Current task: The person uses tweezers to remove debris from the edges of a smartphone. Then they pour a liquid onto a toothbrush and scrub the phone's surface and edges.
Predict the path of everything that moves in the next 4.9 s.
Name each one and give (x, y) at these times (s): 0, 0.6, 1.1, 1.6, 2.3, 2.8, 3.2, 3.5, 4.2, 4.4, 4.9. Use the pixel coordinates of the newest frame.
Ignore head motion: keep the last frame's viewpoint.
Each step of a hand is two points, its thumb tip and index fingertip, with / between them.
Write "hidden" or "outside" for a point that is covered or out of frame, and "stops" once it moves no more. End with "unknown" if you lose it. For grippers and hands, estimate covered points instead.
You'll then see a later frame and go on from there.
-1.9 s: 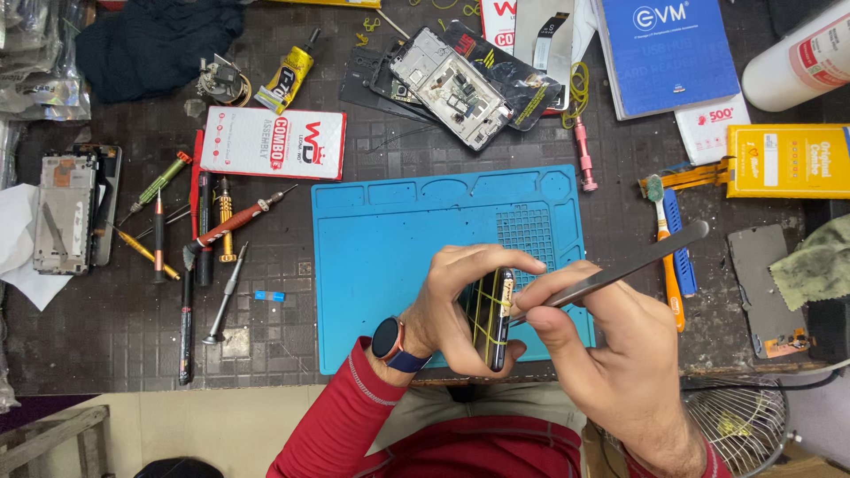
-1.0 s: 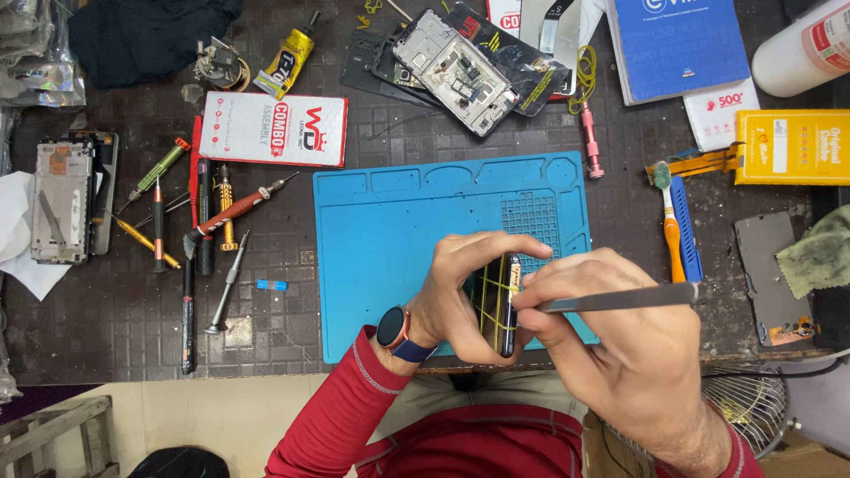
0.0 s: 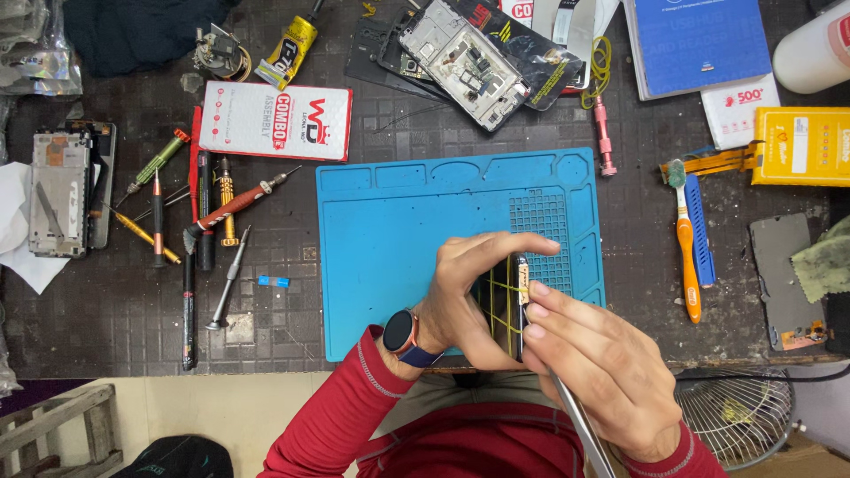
black smartphone with yellow rubber bands: (505, 305) (508, 306) (511, 304) (511, 302) (514, 298) (513, 294) (514, 296) (511, 290) stops
metal tweezers: (568, 402) (571, 399) (574, 406) (683, 375) (605, 400) (597, 396) (599, 400) (604, 397) (640, 389) (634, 386) (607, 392)
left hand: (538, 337)/(549, 242) (538, 330)/(547, 239) (539, 332)/(551, 235) (536, 330)/(551, 235) (542, 338)/(551, 230) (546, 331)/(549, 225) (550, 329)/(550, 224) (542, 332)/(546, 219) stops
right hand: (519, 343)/(535, 326) (523, 344)/(540, 331) (518, 347)/(544, 337) (582, 334)/(600, 309) (538, 324)/(560, 317) (536, 330)/(564, 322) (537, 331)/(564, 326) (539, 319)/(570, 319) (552, 322)/(581, 302) (552, 319)/(580, 302) (541, 312)/(569, 311)

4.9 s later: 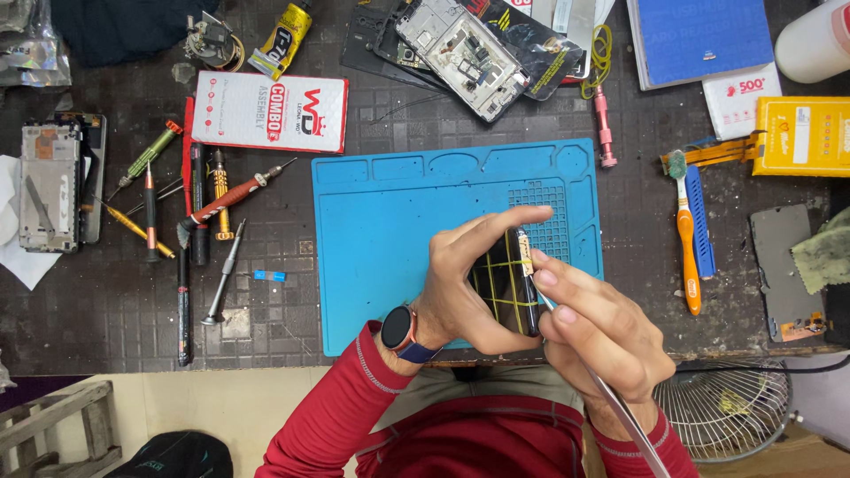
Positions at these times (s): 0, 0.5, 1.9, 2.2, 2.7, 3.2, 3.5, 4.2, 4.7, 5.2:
metal tweezers: (604, 388) (691, 348) (694, 329) (671, 359) (600, 386) (591, 393) (591, 393) (600, 395) (586, 391) (579, 388)
right hand: (537, 307)/(565, 306) (621, 303)/(649, 275) (576, 292)/(578, 279) (565, 293)/(572, 281) (536, 311)/(562, 302) (536, 312)/(554, 310) (531, 320)/(556, 317) (529, 321)/(563, 328) (518, 329)/(555, 326) (527, 319)/(550, 324)

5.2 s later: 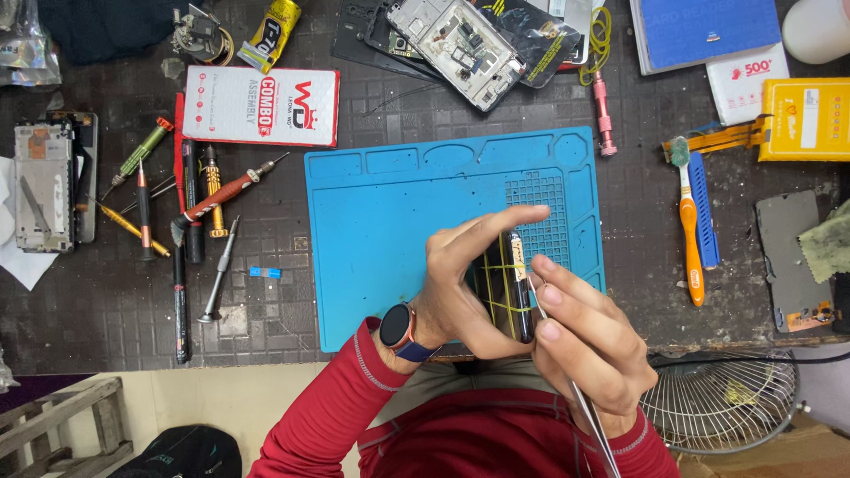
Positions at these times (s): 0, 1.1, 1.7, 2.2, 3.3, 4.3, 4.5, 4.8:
black smartphone with yellow rubber bands: (506, 285) (505, 284) (504, 279) (508, 281) (522, 303) (488, 307) stops
metal tweezers: (576, 388) (585, 393) (608, 384) (620, 386) (718, 328) (685, 318) (692, 315) (646, 290)
left hand: (531, 315)/(537, 205) (531, 318)/(538, 204) (534, 314)/(533, 204) (537, 322)/(539, 206) (524, 334)/(562, 270) (519, 352)/(517, 263) (518, 353)/(523, 264) (518, 357)/(523, 266)
right hand: (525, 316)/(548, 322) (518, 317)/(549, 317) (537, 308)/(564, 309) (538, 310)/(570, 307) (631, 272)/(654, 270) (604, 311)/(590, 281) (593, 331)/(599, 288) (547, 312)/(543, 291)

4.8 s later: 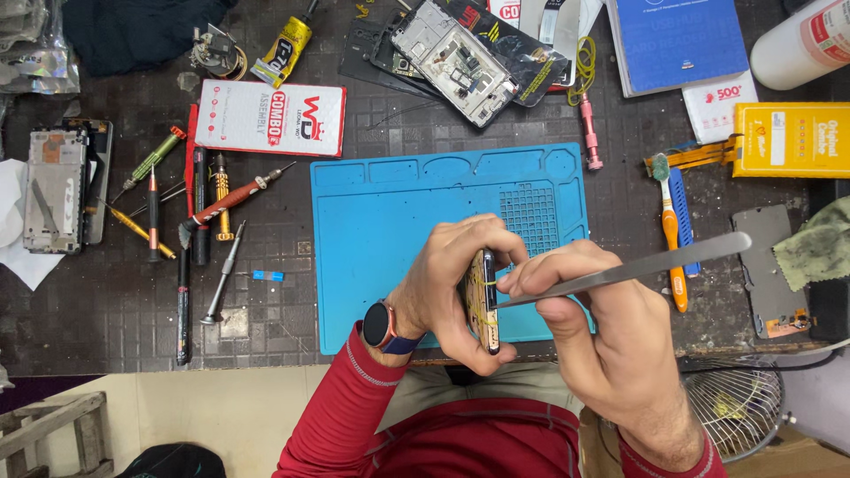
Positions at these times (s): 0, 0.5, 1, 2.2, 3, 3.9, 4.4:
metal tweezers: (624, 272) (590, 240) (547, 219) (542, 382) (538, 392) (623, 346) (650, 292)
right hand: (538, 295)/(534, 277) (526, 278)/(523, 263) (506, 284)/(506, 253) (490, 327)/(510, 316) (495, 335)/(514, 336) (554, 316)/(583, 297) (556, 307)/(555, 282)

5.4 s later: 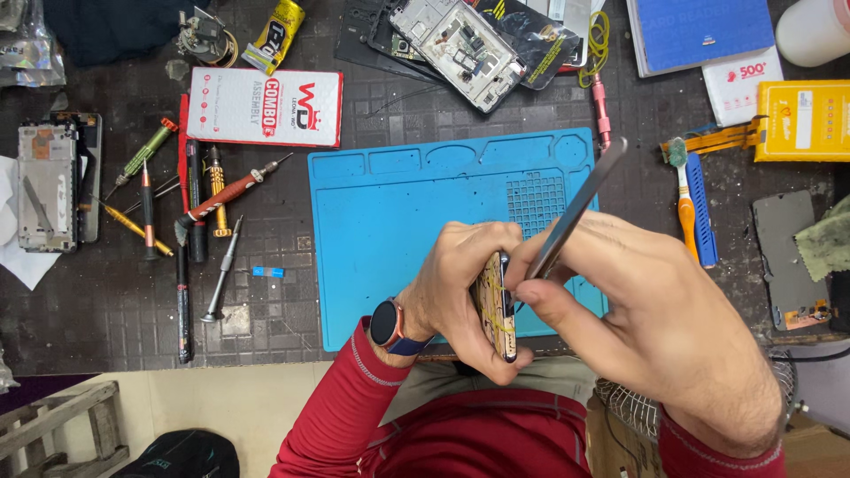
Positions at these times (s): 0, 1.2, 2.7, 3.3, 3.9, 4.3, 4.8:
black smartphone with yellow rubber bands: (497, 305) (491, 294) (488, 292) (491, 298) (476, 298) (448, 277) (470, 276)
metal tweezers: (571, 219) (552, 398) (569, 393) (628, 367) (657, 215) (581, 209) (587, 220)
left hand: (524, 348)/(510, 265) (523, 339)/(504, 259) (519, 340)/(502, 263) (519, 347)/(503, 267) (512, 339)/(487, 261) (431, 343)/(426, 241) (467, 385)/(430, 265)
right hand: (528, 296)/(526, 270) (500, 349)/(518, 330) (506, 346)/(527, 333) (536, 326)/(550, 303) (608, 235)/(587, 219) (572, 232)/(607, 206) (523, 274)/(508, 232)

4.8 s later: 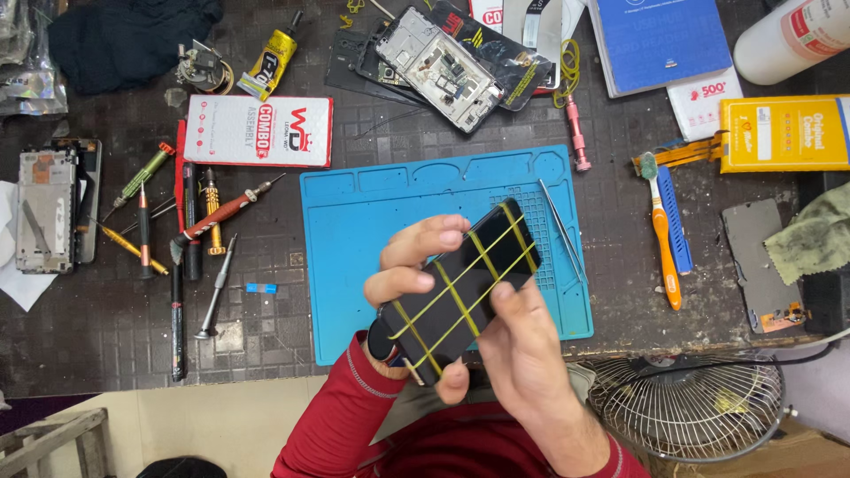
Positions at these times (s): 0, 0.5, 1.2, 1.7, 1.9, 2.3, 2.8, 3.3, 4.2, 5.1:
black smartphone with yellow rubber bands: (458, 289) (526, 233) (549, 244) (509, 276) (509, 278) (506, 280) (477, 302) (466, 313) (491, 317) (492, 316)
metal tweezers: (562, 230) (562, 230) (562, 230) (562, 230) (562, 230) (562, 230) (562, 230) (565, 228) (671, 298) (656, 349)
left hand: (456, 392)/(420, 277) (303, 302)/(288, 233) (389, 310)/(407, 219) (508, 340)/(470, 242) (512, 336)/(468, 243) (510, 337)/(468, 241) (524, 337)/(486, 242) (516, 361)/(492, 248) (531, 369)/(518, 270) (531, 369)/(524, 265)
right hand: (509, 288)/(494, 249) (523, 245)/(548, 221) (581, 229)/(547, 223) (533, 259)/(505, 260) (527, 259)/(500, 260) (523, 260)/(493, 265) (500, 266)/(470, 275) (563, 248)/(579, 223) (623, 315)/(654, 301) (583, 352)/(623, 324)

